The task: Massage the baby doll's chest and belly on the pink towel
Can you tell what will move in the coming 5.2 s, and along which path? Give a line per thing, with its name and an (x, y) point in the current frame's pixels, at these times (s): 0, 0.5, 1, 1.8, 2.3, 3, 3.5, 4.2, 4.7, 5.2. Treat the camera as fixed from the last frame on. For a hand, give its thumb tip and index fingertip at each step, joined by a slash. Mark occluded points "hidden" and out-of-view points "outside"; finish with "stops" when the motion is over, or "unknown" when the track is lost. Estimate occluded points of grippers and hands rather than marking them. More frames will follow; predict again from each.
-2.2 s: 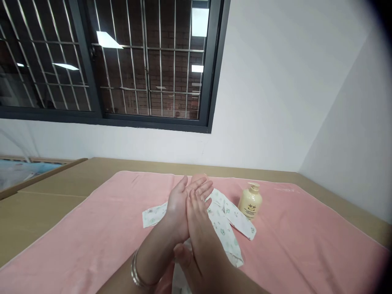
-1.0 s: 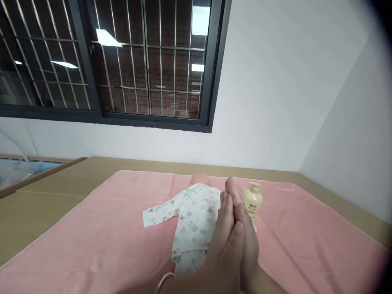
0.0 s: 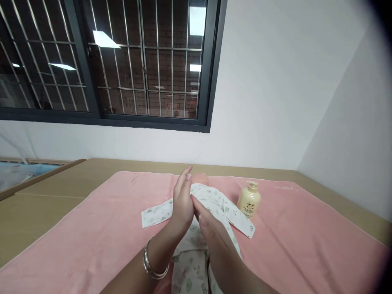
left hand: (188, 175)/(193, 167) (194, 188)/(198, 190) (194, 193)/(196, 188) (194, 195)/(194, 190) (196, 196)/(198, 195) (196, 196)/(196, 191) (195, 195)/(196, 189) (195, 197)/(197, 199) (194, 196)/(195, 189) (195, 196)/(195, 189)
right hand: (198, 213)/(192, 191) (200, 203)/(192, 193) (202, 196)/(207, 189) (202, 199)/(205, 191) (202, 197)/(202, 188) (202, 197)/(203, 188) (202, 199)/(205, 193) (202, 197)/(204, 188) (202, 202)/(201, 195) (202, 198)/(203, 189)

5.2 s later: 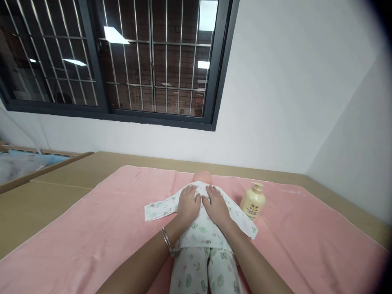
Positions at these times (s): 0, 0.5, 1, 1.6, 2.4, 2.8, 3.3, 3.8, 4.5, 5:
left hand: (197, 194)/(197, 186) (198, 194)/(200, 186) (198, 195)/(199, 189) (200, 195)/(198, 192) (196, 202)/(199, 203) (197, 194)/(197, 195) (197, 194)/(195, 186) (197, 194)/(195, 186) (197, 193)/(200, 186) (198, 200)/(201, 199)
right hand: (204, 196)/(206, 187) (205, 196)/(207, 188) (205, 197)/(207, 189) (205, 198)/(207, 191) (205, 195)/(205, 187) (203, 201)/(202, 193) (208, 196)/(204, 187) (207, 196)/(204, 188) (200, 206)/(200, 194) (205, 194)/(205, 187)

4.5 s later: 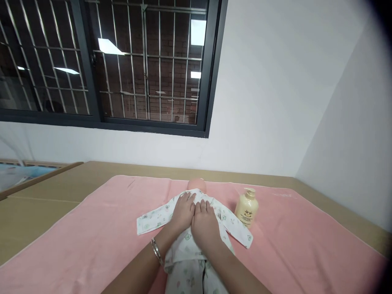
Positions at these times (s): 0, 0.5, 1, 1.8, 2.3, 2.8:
left hand: (192, 202)/(195, 195) (193, 209)/(197, 208) (194, 202)/(193, 197) (194, 206)/(196, 206) (192, 202)/(192, 195) (193, 202)/(192, 195)
right hand: (195, 216)/(196, 203) (201, 203)/(201, 195) (199, 207)/(197, 204) (200, 205)/(198, 196) (198, 211)/(197, 205) (200, 206)/(199, 195)

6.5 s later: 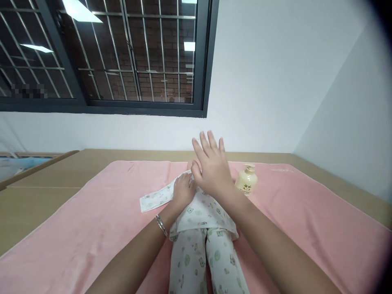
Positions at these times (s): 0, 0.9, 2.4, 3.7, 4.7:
baby doll in white patterned pajamas: (200, 209) (202, 209) (199, 212) (217, 212) (217, 212)
left hand: (195, 179)/(195, 175) (195, 182)/(197, 180) (186, 179)/(186, 171) (224, 156)/(235, 159) (179, 167)/(197, 162)
right hand: (195, 163)/(191, 138) (203, 179)/(200, 175) (196, 181)/(198, 169) (246, 167)/(241, 169) (168, 230)/(177, 181)

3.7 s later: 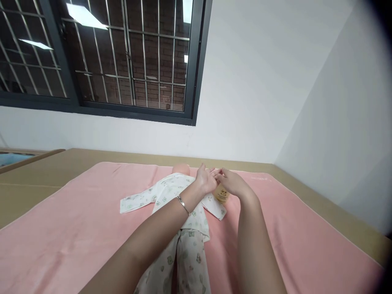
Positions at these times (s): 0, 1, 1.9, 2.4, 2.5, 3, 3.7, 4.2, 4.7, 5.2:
baby doll in white patterned pajamas: (176, 196) (176, 196) (176, 196) (174, 209) (174, 209) (172, 210) (175, 210) (174, 210) (178, 211) (174, 210)
left hand: (204, 163)/(214, 166) (155, 170)/(173, 167) (150, 167)/(163, 165) (174, 182)/(177, 180) (173, 182)/(176, 179) (168, 180)/(174, 179) (172, 183)/(176, 179) (174, 183)/(175, 178) (177, 189)/(180, 188) (175, 184)/(176, 179)
right hand: (220, 174)/(217, 176) (131, 223)/(147, 182) (130, 229)/(139, 196) (177, 185)/(176, 178) (179, 184)/(182, 177) (177, 183)/(177, 178) (178, 184)/(184, 177) (179, 187)/(179, 188) (183, 184)/(183, 180) (179, 189)/(182, 185)

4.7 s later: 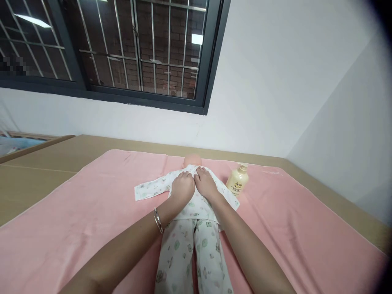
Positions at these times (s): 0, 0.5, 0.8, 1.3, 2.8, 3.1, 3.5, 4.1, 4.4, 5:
left hand: (191, 179)/(193, 178) (187, 174)/(189, 168) stops

